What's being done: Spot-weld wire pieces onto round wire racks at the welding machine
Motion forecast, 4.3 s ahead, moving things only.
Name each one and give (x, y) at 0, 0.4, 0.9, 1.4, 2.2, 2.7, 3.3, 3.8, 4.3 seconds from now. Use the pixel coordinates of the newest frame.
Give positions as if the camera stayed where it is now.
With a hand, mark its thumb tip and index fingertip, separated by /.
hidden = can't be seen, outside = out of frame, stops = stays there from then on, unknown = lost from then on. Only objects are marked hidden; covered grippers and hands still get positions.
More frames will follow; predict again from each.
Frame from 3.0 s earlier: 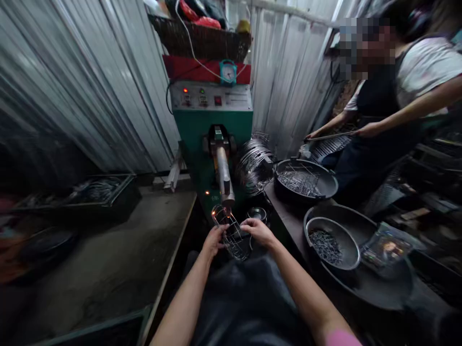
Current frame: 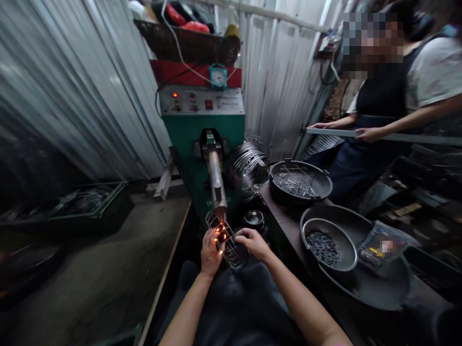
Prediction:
left hand: (222, 243)/(219, 234) (225, 247)/(218, 235) (224, 246)/(218, 237) (224, 243)/(220, 234) (218, 243)/(218, 233) (217, 238)/(216, 227) (221, 238)/(215, 227) (221, 234)/(212, 225) unknown
right hand: (235, 239)/(233, 240) (240, 249)/(239, 247) (242, 253)/(239, 250) (242, 251)/(241, 250) (238, 243)/(238, 244) (233, 231)/(233, 233) (236, 238)/(236, 239) (231, 228)/(233, 231) (230, 228)/(233, 230)

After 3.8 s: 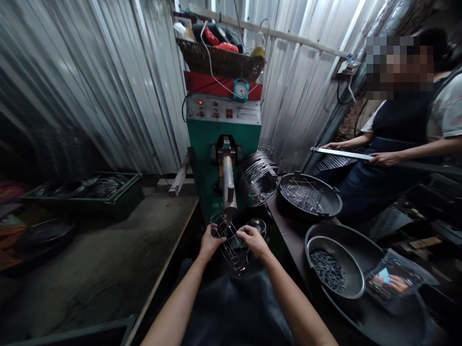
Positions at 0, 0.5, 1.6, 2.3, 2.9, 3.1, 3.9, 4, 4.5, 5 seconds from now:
right hand: (236, 233)/(238, 236) (236, 232)/(238, 235) (239, 236)/(241, 240) (242, 242)/(244, 246) (241, 244)/(242, 247) (237, 239)/(238, 241) (239, 240)/(241, 242) (240, 242)/(241, 244) (238, 243)/(240, 245) (240, 246)/(240, 248)

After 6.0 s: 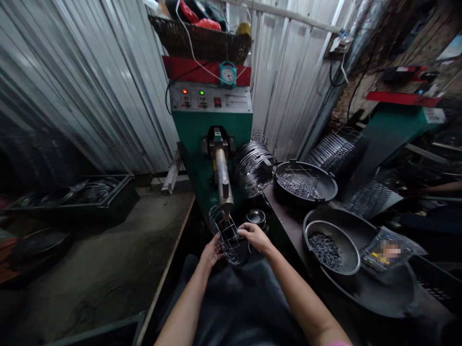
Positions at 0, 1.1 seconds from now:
left hand: (219, 231)/(223, 236) (226, 244)/(221, 228)

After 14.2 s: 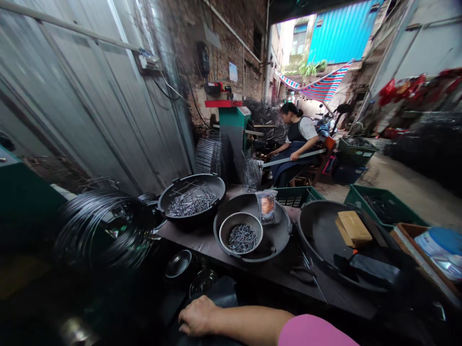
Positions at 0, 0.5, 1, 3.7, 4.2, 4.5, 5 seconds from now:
right hand: (181, 334)/(182, 325) (180, 335)/(182, 326) (181, 314)/(180, 314) unknown

